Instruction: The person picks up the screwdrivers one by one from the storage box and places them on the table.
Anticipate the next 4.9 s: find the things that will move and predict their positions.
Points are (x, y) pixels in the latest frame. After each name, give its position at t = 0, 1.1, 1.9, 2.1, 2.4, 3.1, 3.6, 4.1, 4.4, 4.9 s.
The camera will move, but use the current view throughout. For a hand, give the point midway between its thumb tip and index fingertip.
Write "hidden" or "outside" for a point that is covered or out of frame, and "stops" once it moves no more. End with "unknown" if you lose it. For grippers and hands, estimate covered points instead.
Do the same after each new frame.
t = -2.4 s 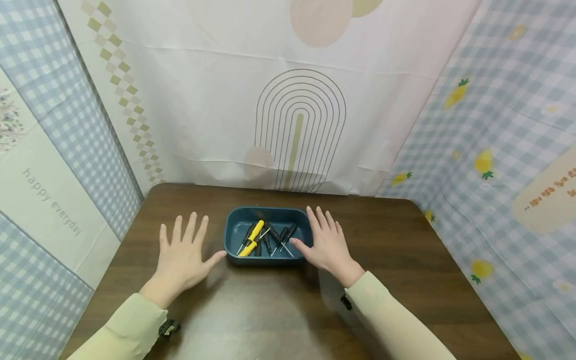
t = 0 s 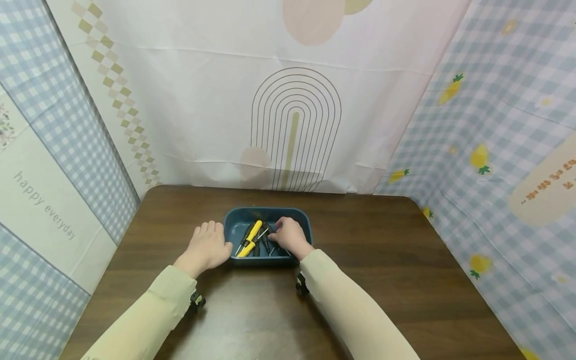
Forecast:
large black screwdriver: (277, 241) (290, 222) (324, 221) (326, 234) (324, 240) stops
right hand: (274, 232) (289, 215) (325, 214) (327, 227) (324, 235) (324, 239) (325, 239) (325, 236) (324, 220) (302, 211)

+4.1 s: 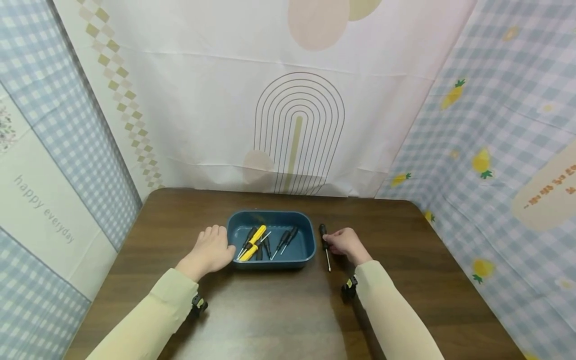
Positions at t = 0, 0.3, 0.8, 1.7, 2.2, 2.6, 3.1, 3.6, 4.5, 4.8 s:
thin black screwdriver: (281, 244) (281, 244) (281, 244) (282, 247) (284, 247) (284, 244) (286, 238) (290, 228) (325, 226) (335, 237)
right hand: (328, 240) (327, 223) (305, 214) (285, 234) (284, 237) (285, 239) (288, 233) (293, 218) (329, 214) (336, 228)

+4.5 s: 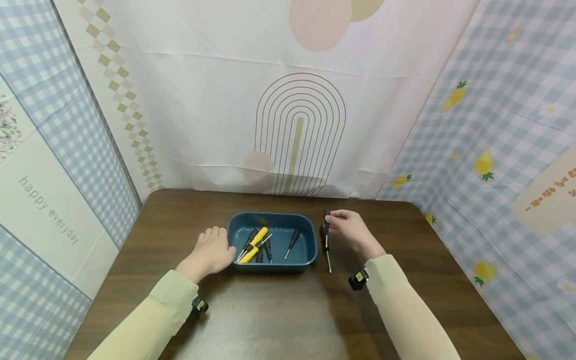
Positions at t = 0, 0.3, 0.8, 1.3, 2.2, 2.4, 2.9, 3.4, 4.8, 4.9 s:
thin black screwdriver: (326, 227) (336, 239) (334, 243) stops
right hand: (330, 216) (337, 230) (335, 237) (334, 237) (334, 235) (335, 233) (331, 223) (310, 218) (289, 241) (290, 241)

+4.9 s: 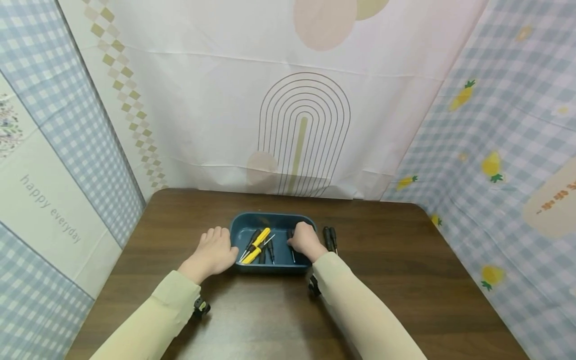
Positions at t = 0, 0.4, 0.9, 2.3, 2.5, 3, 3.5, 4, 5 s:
small black screwdriver: (292, 246) (291, 246) (288, 238) (322, 224) (330, 228) (345, 242) stops
right hand: (293, 242) (295, 241) (291, 232) (322, 215) (331, 219) (345, 235) (344, 240) stops

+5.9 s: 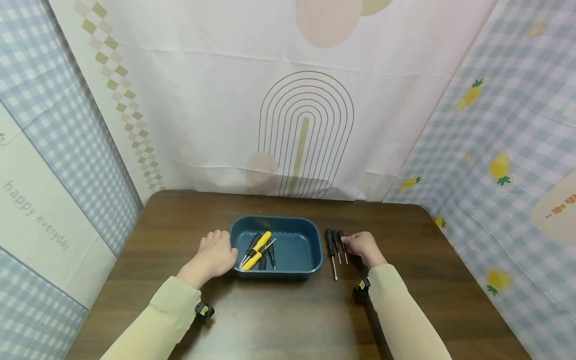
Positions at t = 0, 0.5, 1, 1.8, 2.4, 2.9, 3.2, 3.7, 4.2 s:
right hand: (345, 243) (346, 243) (348, 239) (332, 215) (290, 225) (276, 245) (274, 248) (277, 252) (278, 252)

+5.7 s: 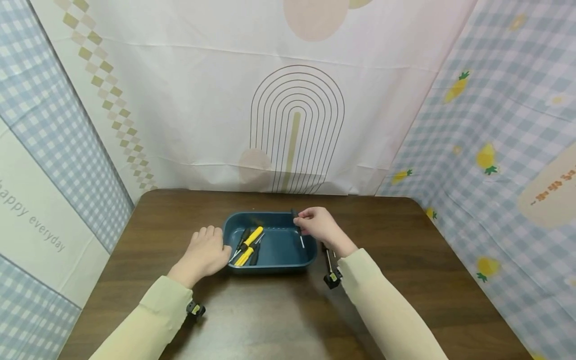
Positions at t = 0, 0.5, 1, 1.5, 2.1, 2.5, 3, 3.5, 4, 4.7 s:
short black screwdriver: (299, 228) (316, 227) (333, 233) (339, 234) (344, 239) stops
right hand: (298, 219) (317, 219) (334, 225) (340, 227) (345, 233) (343, 235) (344, 236) (339, 217) (298, 213) (262, 245)

